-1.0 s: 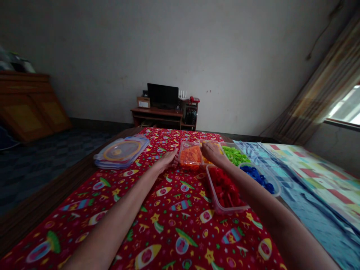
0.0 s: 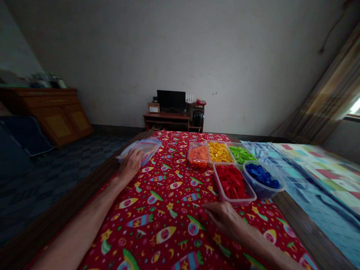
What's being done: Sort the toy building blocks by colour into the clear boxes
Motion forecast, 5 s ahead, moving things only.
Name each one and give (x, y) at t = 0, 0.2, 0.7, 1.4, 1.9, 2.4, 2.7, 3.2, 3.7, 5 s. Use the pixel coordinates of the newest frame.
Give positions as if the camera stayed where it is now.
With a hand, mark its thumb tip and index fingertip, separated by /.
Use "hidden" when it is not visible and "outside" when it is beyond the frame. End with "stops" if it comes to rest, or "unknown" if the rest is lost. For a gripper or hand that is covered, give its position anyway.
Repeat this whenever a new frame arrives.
round orange-rimmed lid: (139, 149) (142, 147) (193, 171) (267, 170) (266, 172) (265, 171) (265, 171) (265, 171) (266, 171) (273, 171)
left hand: (140, 158)/(145, 159) (140, 154)/(143, 154) (173, 156)/(172, 156) (247, 163)/(244, 164) (244, 166)/(244, 167) (243, 165)/(243, 162) (243, 165)/(241, 160) (242, 164)/(241, 160) (236, 167)/(244, 163) (144, 165)/(141, 162)
right hand: (207, 213)/(203, 219) (205, 214)/(203, 222) (225, 194)/(219, 179) (280, 165)/(277, 166) (274, 167)/(272, 167) (275, 168)/(273, 175) (274, 168)/(272, 174) (275, 168)/(271, 172) (275, 168)/(271, 174) (280, 164)/(275, 162)

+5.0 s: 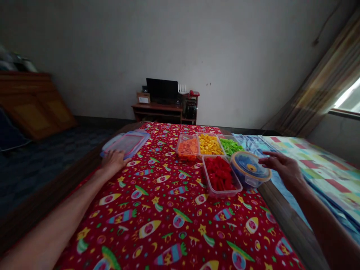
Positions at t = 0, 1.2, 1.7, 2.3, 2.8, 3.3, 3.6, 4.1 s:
pink rectangular lid: (127, 143) (125, 131) (203, 159) (217, 173) (214, 176) (215, 176) (216, 175) (217, 178)
left hand: (129, 159)/(126, 156) (121, 134)/(115, 136) (188, 157)/(186, 158) (202, 173)/(206, 177) (201, 173)/(204, 173) (204, 174)/(205, 175) (207, 177)/(206, 179) (208, 178)/(206, 185)
right hand: (266, 157)/(263, 154) (244, 165)/(237, 162) (237, 160)/(224, 158) (236, 179)/(229, 171) (234, 180)/(230, 166) (237, 188)/(226, 177) (244, 192)/(226, 181) (242, 193)/(229, 181)

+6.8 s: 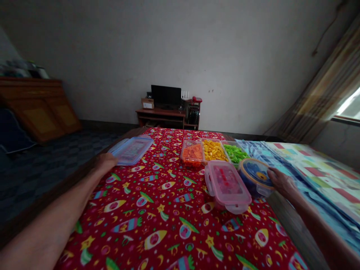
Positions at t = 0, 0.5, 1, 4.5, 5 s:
blue-rimmed rectangular lid: (130, 150) hidden hidden hidden (235, 147)

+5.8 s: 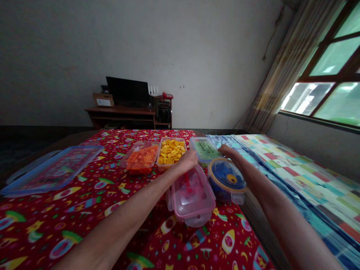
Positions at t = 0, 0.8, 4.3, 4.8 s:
clear lidded box of orange blocks: (142, 158) (142, 158) (130, 159) (120, 159)
blue-rimmed rectangular lid: (55, 170) (55, 170) hidden (169, 149)
left hand: (196, 157)/(198, 160) (190, 161)/(192, 161) (132, 153)/(127, 161) (145, 155)/(151, 154)

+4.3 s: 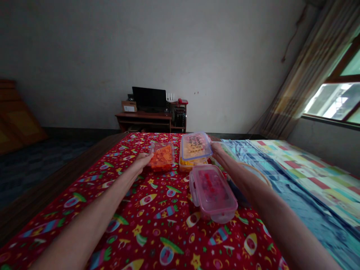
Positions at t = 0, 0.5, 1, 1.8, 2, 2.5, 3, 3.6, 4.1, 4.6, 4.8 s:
clear lidded box of orange blocks: (161, 157) (161, 157) (161, 157) (161, 157) (161, 157) (161, 157) (161, 157) (161, 157) (168, 156) (171, 156) (171, 156)
round orange-rimmed lid: (256, 174) (256, 174) (256, 174) (256, 174) (256, 174) (256, 174) (256, 174) (256, 174) (256, 174) (256, 174) (251, 181)
left hand: (159, 153)/(154, 160) (171, 155)/(176, 155) (188, 162)/(193, 159) (191, 164)/(194, 159) (190, 165)/(194, 160) (189, 170)/(192, 166) (187, 169)/(188, 156) (186, 172)/(188, 156) unknown

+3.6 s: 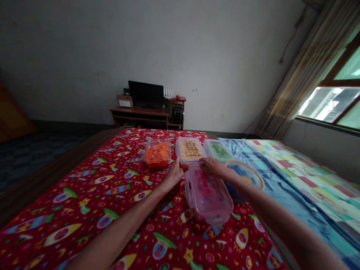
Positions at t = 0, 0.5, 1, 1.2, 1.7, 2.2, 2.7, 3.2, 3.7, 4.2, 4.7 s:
clear lidded box of orange blocks: (157, 153) (164, 153) (167, 153) stops
right hand: (202, 167)/(200, 164) (221, 150)/(218, 147) (249, 164)/(247, 162) (252, 171)/(249, 172) (252, 172)/(248, 169) (257, 169)/(254, 163) (173, 253)/(168, 253) (160, 256)/(156, 254) (159, 256)/(155, 253) (161, 260)/(156, 259) (160, 260)/(154, 254)

